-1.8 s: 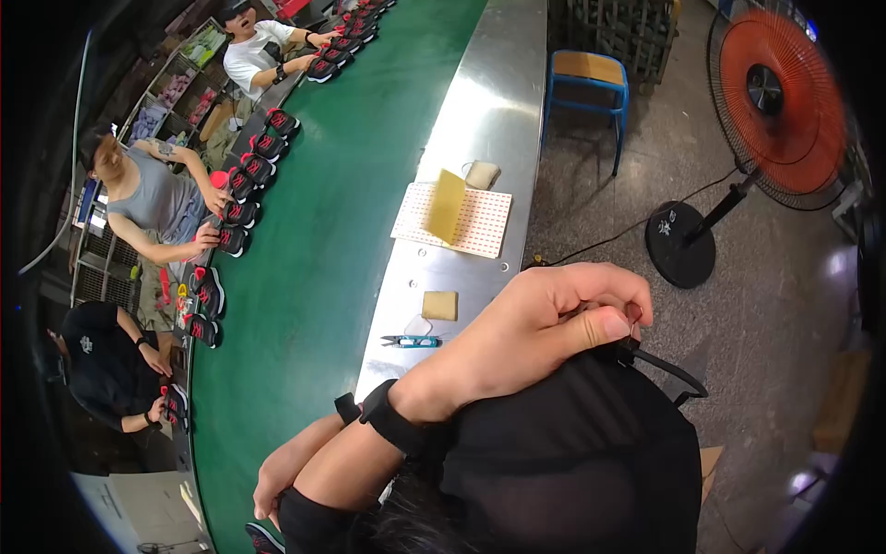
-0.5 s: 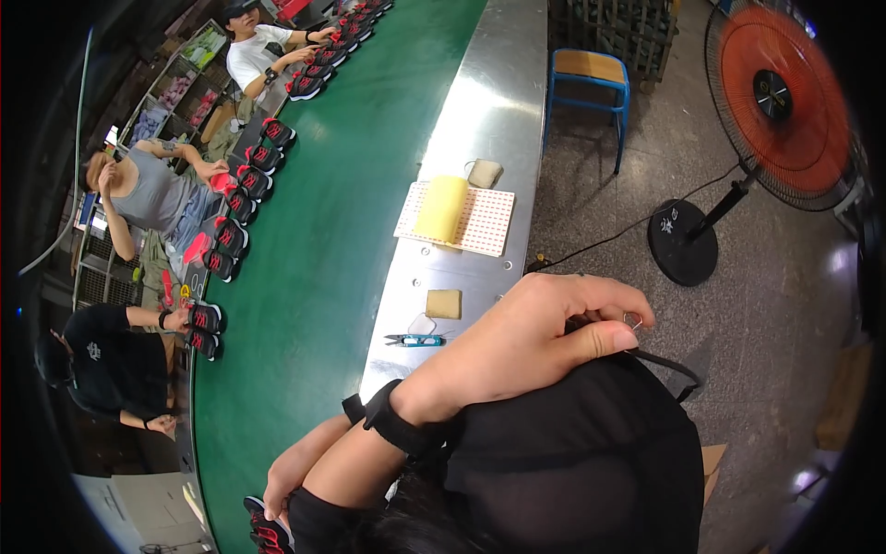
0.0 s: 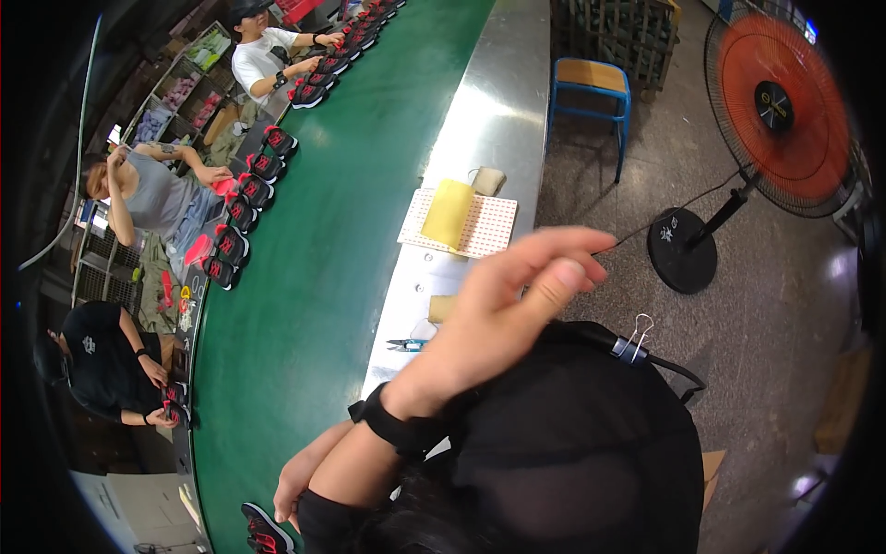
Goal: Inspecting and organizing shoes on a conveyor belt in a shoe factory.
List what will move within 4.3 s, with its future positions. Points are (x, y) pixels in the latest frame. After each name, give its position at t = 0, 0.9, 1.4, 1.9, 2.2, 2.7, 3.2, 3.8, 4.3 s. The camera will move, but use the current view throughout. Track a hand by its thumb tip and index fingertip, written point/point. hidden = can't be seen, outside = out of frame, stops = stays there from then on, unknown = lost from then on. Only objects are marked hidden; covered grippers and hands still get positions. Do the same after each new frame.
black and red sneaker: (219, 271) (219, 271) (219, 271) (219, 271) (219, 271) (219, 271) (219, 271) (225, 285) (257, 339)
black and red sneaker: (233, 247) (233, 247) (233, 247) (233, 247) (233, 247) (233, 247) (233, 247) (232, 254) (243, 306)
left hand: (579, 269)/(601, 241) (311, 459)/(308, 451) (369, 429)/(374, 423) (373, 429)/(378, 423) (326, 427)/(332, 418) (313, 385)/(322, 378) (317, 387)/(326, 381) (319, 387)/(328, 382) (307, 395)/(315, 386)

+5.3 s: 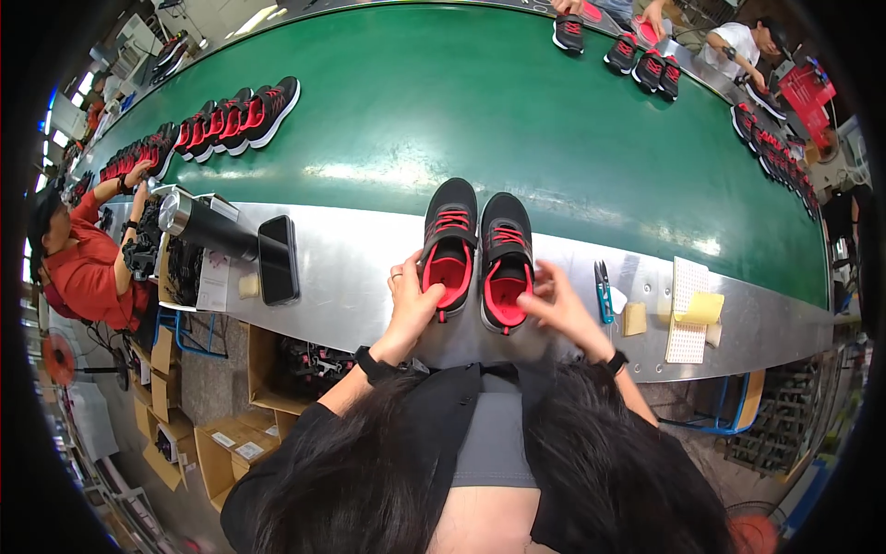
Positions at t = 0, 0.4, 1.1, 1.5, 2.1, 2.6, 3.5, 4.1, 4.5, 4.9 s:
black and red sneaker: (507, 260) (516, 251) (524, 252) (517, 259) (504, 258) (480, 240) (267, 105) stops
black and red sneaker: (450, 247) (451, 244) (437, 256) (452, 262) (450, 244) (429, 205) (220, 119) stops
left hand: (440, 286)/(420, 253) (442, 287)/(447, 262) (420, 305)/(411, 255) (433, 285)/(409, 265) (478, 346)/(480, 299) (446, 297)/(441, 260) (450, 368)/(461, 346) (536, 287)/(537, 277) (320, 235)/(295, 217) (305, 246)/(295, 229)
right hand: (522, 298)/(541, 262) (530, 294)/(516, 272) (551, 298)/(554, 251) (543, 281)/(550, 252) (515, 342)/(510, 336) (485, 382)/(476, 372) (509, 351)/(505, 351) (534, 356)/(534, 359) (532, 336)/(531, 346) (528, 325)/(526, 334)

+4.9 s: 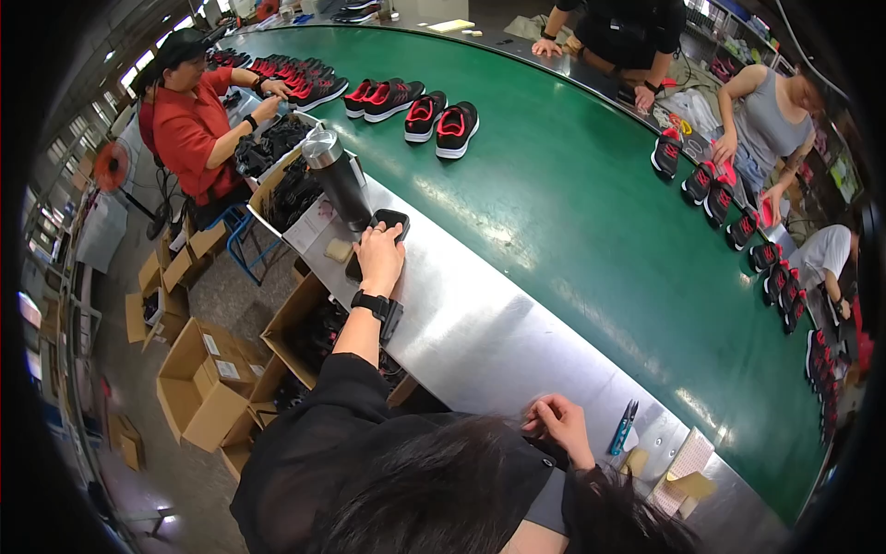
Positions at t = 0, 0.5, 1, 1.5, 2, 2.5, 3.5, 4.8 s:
left hand: (399, 245)/(399, 227) (404, 242)/(403, 224) (585, 284)/(592, 285) (580, 322)/(584, 319) (613, 295)/(620, 298) (639, 382)/(644, 385) (635, 433)/(638, 442) (573, 360)/(572, 361)
right hand: (540, 404)/(533, 411) (543, 399)/(535, 404) (513, 394)/(516, 364) (534, 383)/(546, 369) (557, 385)/(540, 370) (546, 392)/(531, 389) (563, 418)/(557, 401) (563, 370)/(558, 380)

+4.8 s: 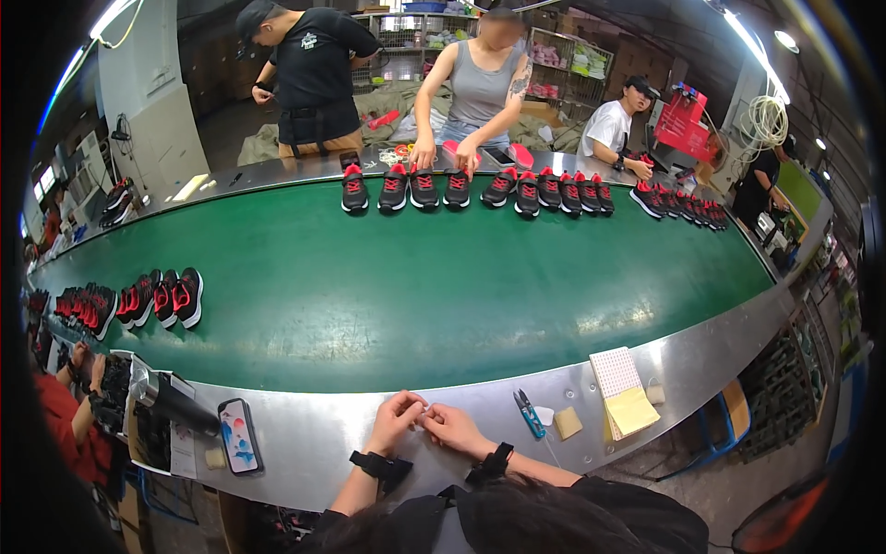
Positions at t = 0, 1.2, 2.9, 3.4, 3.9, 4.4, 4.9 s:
left hand: (420, 405)/(422, 406) (426, 406)/(425, 414) (443, 403)/(437, 404) (445, 405)/(438, 415) (446, 408)/(440, 420) (436, 400)/(438, 418) (447, 402)/(446, 417)
right hand: (421, 418)/(427, 427) (428, 417)/(434, 424) (450, 414)/(439, 404) (454, 413)/(442, 404) (453, 415)/(445, 409) (457, 416)/(445, 408) (461, 413)/(452, 411)

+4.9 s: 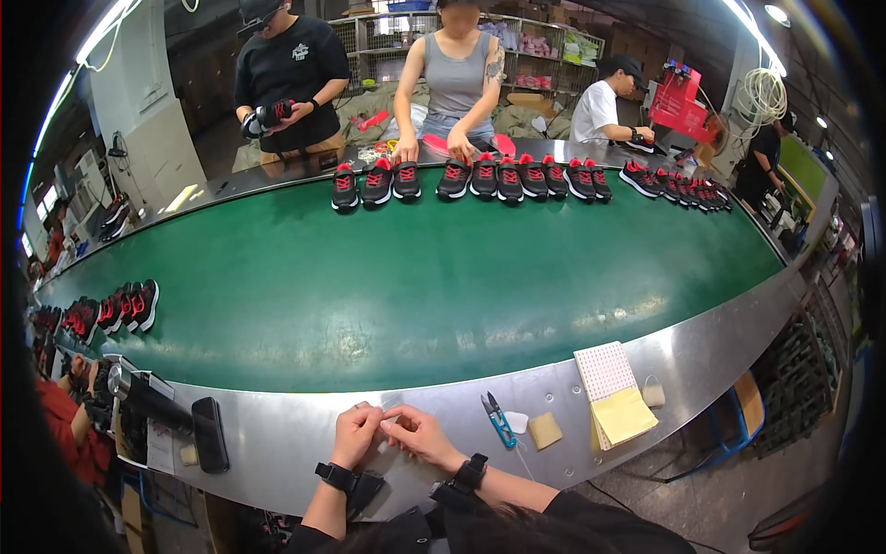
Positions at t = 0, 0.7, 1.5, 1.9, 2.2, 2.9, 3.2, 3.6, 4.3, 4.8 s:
black and red sneaker: (406, 180) (406, 180) (406, 180) (406, 180) (406, 180) (406, 180) (406, 180) (406, 180) (406, 180) (336, 187)
black and red sneaker: (453, 180) (453, 180) (453, 180) (453, 180) (453, 180) (453, 180) (453, 180) (453, 180) (453, 180) (335, 177)
left hand: (379, 411)/(379, 427) (401, 426)/(388, 434) (410, 416)/(410, 428) (411, 415)/(411, 427) (408, 416)/(410, 426) (408, 419)/(396, 433) (379, 384)/(382, 414) (373, 326)/(376, 350) (410, 344)/(412, 369) (409, 345)/(410, 367)
right hand: (386, 423)/(381, 421) (381, 443)/(391, 452) (393, 437)/(403, 446) (395, 436)/(403, 443) (391, 436)/(403, 446) (394, 438)/(411, 454) (405, 420)/(410, 442) (406, 351)/(403, 359) (374, 198)/(383, 190) (386, 193)/(407, 188)

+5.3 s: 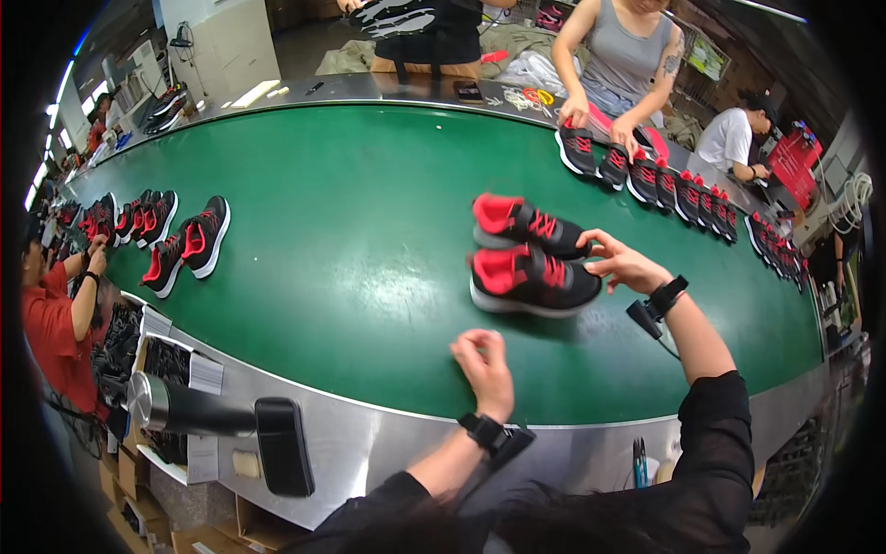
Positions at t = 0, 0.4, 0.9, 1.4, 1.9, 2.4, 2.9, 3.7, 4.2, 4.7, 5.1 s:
black and red sneaker: (533, 283) (568, 352) (568, 320) (586, 307) (592, 300) (571, 306) (563, 283) (333, 244) (297, 258) stops
black and red sneaker: (529, 227) (557, 343) (555, 325) (575, 310) (566, 307) (550, 312) (522, 298) (285, 237) (252, 274) stops
left hand: (495, 335)/(490, 338) (505, 325)/(495, 306) (504, 343)/(495, 304) (521, 357)/(521, 312) (526, 360)/(516, 318) (529, 347)/(509, 321) (494, 326)/(484, 321) (508, 326)/(506, 322) (530, 327)/(529, 328) (543, 344)/(543, 355) (544, 344)/(545, 369)
right hand: (589, 270)/(581, 247) (599, 374)/(600, 358) (577, 352)/(576, 322) (597, 346)/(598, 315) (600, 346)/(623, 302) (606, 338)/(598, 314) (524, 360)/(539, 320) (305, 274)/(295, 214) (473, 326)/(462, 324) (552, 327)/(544, 329) (547, 329)/(536, 337)

